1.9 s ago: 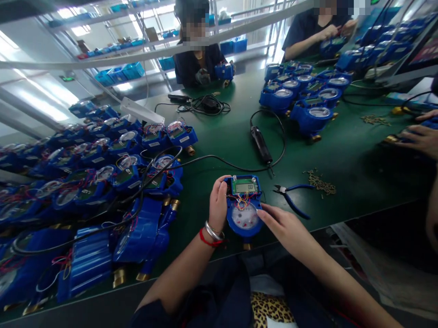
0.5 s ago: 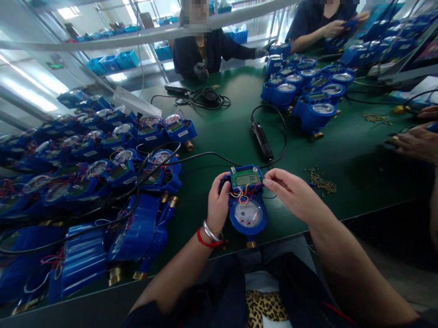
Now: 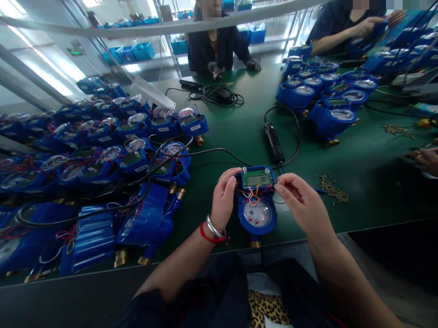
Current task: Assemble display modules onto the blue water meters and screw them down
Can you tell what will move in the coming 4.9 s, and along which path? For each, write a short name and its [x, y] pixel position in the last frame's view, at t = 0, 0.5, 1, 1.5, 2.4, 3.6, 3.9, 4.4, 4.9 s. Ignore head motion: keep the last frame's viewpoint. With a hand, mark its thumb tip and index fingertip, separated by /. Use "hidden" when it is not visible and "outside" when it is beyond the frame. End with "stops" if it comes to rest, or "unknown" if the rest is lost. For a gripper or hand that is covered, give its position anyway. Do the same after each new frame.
green LCD display module in blue holder: [257, 178] [259, 179] [258, 181] [260, 184] [261, 185] [260, 185] [260, 185] [260, 185] [256, 187]
left hand: [234, 177]/[242, 171] [256, 194]/[250, 168] [256, 196]/[251, 171] [257, 198]/[251, 171] [255, 198]/[252, 172] [255, 199]/[252, 171] [255, 199]/[252, 171] [255, 199]/[252, 171] [258, 205]/[248, 177]
right hand: [277, 186]/[277, 186] [279, 187]/[279, 189] [279, 191]/[279, 192] [281, 195]/[281, 194] [287, 181]/[283, 190] [283, 190]/[278, 190] [281, 189]/[280, 193] [296, 183]/[290, 178] [270, 197]/[268, 176]

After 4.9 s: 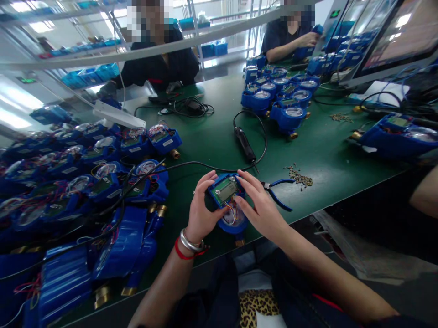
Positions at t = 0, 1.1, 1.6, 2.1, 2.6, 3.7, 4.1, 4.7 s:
green LCD display module in blue holder: [226, 190] [221, 186] [220, 186] [215, 189] [216, 192] stops
blue-handled cutting pliers: [275, 190] [275, 190] [275, 190] [273, 191] [282, 183] [259, 184] stops
left hand: [231, 207]/[217, 183] [222, 191]/[215, 183] [222, 193]/[216, 184] [216, 185]/[214, 175] [217, 184]/[218, 178] stops
right hand: [239, 197]/[235, 178] [241, 193]/[235, 191] [238, 195]/[229, 188] [272, 198]/[276, 178] [280, 189]/[277, 180] [254, 189]/[248, 175] stops

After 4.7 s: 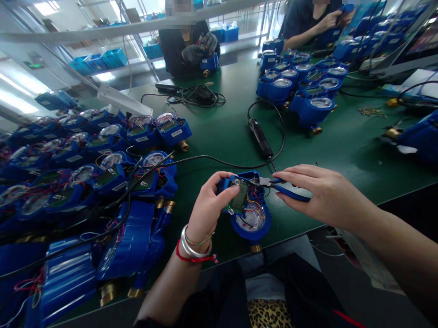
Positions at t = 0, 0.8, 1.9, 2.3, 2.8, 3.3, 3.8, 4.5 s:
right hand: [281, 192]/[273, 177] [280, 192]/[270, 190] [288, 197]/[280, 176] [287, 196]/[280, 176] [285, 196]/[279, 182] [282, 196]/[274, 189] [284, 196]/[276, 176] [284, 197]/[277, 179]

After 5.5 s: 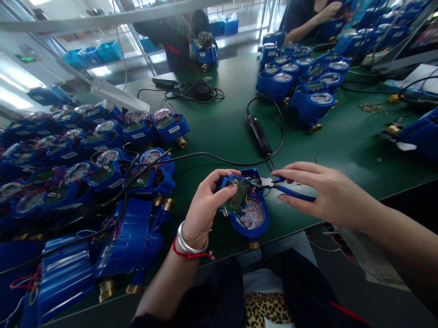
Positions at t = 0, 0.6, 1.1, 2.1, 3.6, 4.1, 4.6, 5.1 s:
right hand: [282, 194]/[273, 176] [283, 193]/[277, 174] [279, 196]/[272, 187] [281, 194]/[273, 174] [283, 195]/[278, 178] [277, 193]/[269, 188] [279, 195]/[272, 179] [282, 194]/[275, 174]

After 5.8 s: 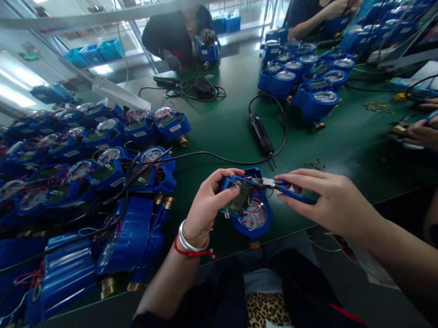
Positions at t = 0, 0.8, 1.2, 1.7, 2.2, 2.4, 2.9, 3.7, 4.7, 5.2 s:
green LCD display module in blue holder: [237, 195] [236, 195] [236, 195] [238, 195] [242, 174] [244, 171] [256, 174] [256, 172] [251, 172] [248, 166]
blue-handled cutting pliers: [288, 190] [288, 187] [290, 186] [298, 156] stops
left hand: [241, 188]/[238, 181] [240, 186]/[238, 179] [241, 187]/[238, 180] [240, 187]/[238, 179] [255, 181]/[259, 168] [259, 168]/[264, 150] [263, 162]/[264, 157] [253, 160]/[242, 150] [245, 188]/[240, 160] [238, 183]/[230, 169]
right hand: [283, 193]/[276, 180] [283, 193]/[277, 176] [286, 188]/[283, 177] [292, 160]/[301, 151] [263, 184]/[252, 176] [262, 178]/[254, 175] [274, 169]/[264, 180] [266, 161]/[259, 169] [264, 162]/[258, 169] [261, 157]/[257, 165]

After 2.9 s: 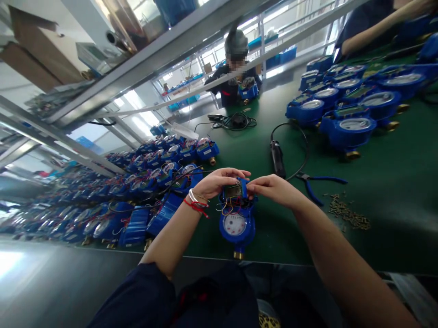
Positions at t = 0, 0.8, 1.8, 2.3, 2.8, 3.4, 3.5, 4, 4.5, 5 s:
left hand: [239, 182]/[246, 178] [230, 179]/[232, 172] [232, 200]/[230, 178] [222, 194]/[223, 184] [231, 195]/[233, 192] [231, 204]/[228, 192] [235, 200]/[229, 185] [239, 201]/[233, 171] [240, 197]/[241, 194] [242, 198]/[241, 194]
right hand: [248, 189]/[246, 197] [247, 182]/[249, 189] [247, 182]/[249, 188] [248, 179]/[249, 185] stops

